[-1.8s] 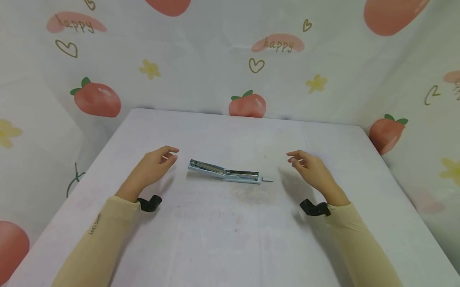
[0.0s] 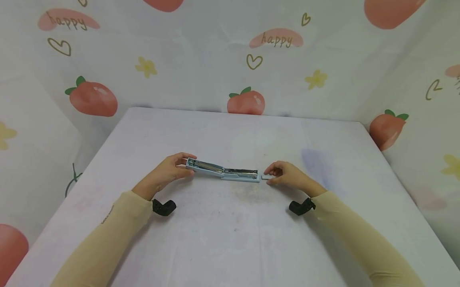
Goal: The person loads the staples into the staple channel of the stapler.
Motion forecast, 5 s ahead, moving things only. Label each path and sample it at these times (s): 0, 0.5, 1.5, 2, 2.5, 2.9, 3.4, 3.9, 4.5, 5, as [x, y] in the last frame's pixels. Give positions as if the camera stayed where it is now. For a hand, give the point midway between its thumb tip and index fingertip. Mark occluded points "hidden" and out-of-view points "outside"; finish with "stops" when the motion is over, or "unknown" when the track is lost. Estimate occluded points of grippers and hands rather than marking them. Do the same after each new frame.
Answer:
silver strip of staples: [267, 177] [267, 176] [267, 176] [267, 176] [270, 168] [263, 163] [249, 163] [240, 165] [237, 168] [236, 169]
right hand: [265, 179] [265, 179] [265, 179] [266, 178] [269, 171] [262, 164] [248, 165] [239, 167] [235, 170] [235, 171]

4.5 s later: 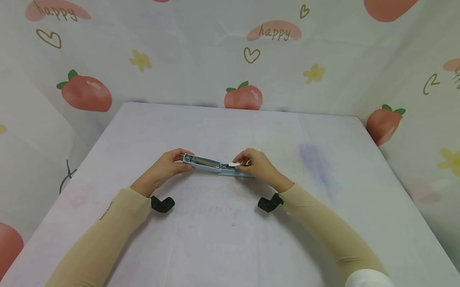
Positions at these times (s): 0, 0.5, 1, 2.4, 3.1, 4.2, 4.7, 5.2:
light blue stapler: [221, 168] [220, 168] [220, 168] [220, 168] [220, 168] [225, 167] [237, 167] [241, 169]
left hand: [189, 162] [189, 162] [190, 162] [190, 162] [189, 162] [210, 151] [242, 159] [249, 165]
right hand: [233, 166] [232, 167] [232, 168] [235, 159] [249, 170] [250, 173] stops

